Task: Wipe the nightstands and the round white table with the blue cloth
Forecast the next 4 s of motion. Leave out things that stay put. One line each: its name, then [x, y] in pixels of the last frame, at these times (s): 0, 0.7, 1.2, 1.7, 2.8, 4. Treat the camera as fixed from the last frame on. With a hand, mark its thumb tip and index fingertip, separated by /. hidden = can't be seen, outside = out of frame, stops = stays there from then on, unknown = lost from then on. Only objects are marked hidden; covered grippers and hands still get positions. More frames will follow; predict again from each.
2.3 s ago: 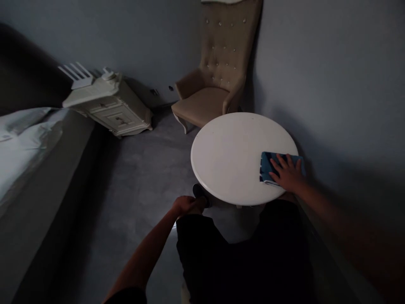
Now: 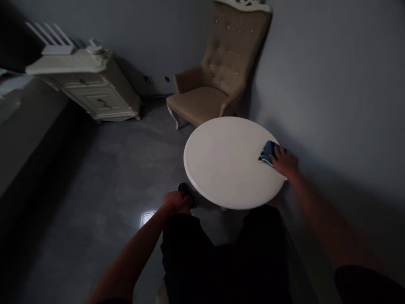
folded blue cloth: [273, 155] [188, 158] [265, 148] [240, 145] [271, 145] [270, 141]
right hand: [267, 153]/[273, 147] [176, 161]/[177, 150] [259, 145]/[265, 139] [230, 145]/[235, 138] [268, 144]/[275, 139] [269, 136]/[275, 133]

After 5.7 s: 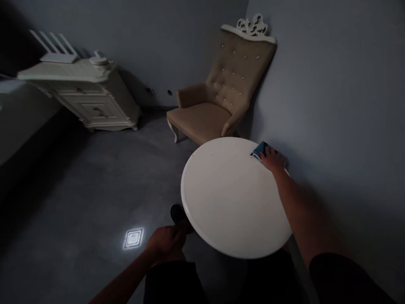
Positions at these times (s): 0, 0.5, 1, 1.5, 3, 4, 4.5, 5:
folded blue cloth: [266, 155] [201, 148] [257, 146] [289, 191] [209, 143] [288, 186] [261, 240] [190, 210]
right hand: [260, 151]/[266, 148] [192, 147]/[194, 144] [254, 143]/[258, 140] [286, 192]/[292, 182] [200, 141]/[204, 141] [283, 188]/[291, 178] [249, 253]/[247, 230] [178, 225]/[175, 207]

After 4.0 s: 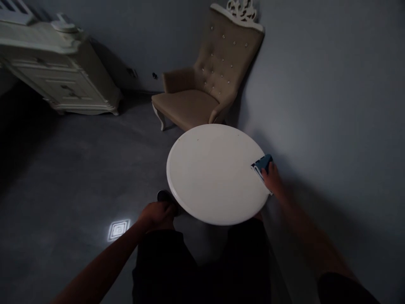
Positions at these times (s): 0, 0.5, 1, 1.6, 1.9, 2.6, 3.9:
folded blue cloth: [264, 168] [238, 211] [175, 188] [198, 128] [227, 127] [262, 177] [179, 142]
left hand: [173, 207]/[169, 213] [170, 210]/[166, 214] [167, 212]/[163, 215] [163, 207]/[165, 208] [163, 206]/[167, 206] [171, 207]/[168, 212] [166, 206]/[168, 209]
right hand: [260, 169]/[267, 161] [228, 222]/[227, 204] [162, 201]/[160, 185] [190, 124]/[193, 126] [219, 122]/[222, 125] [259, 177]/[267, 170] [170, 144]/[171, 139]

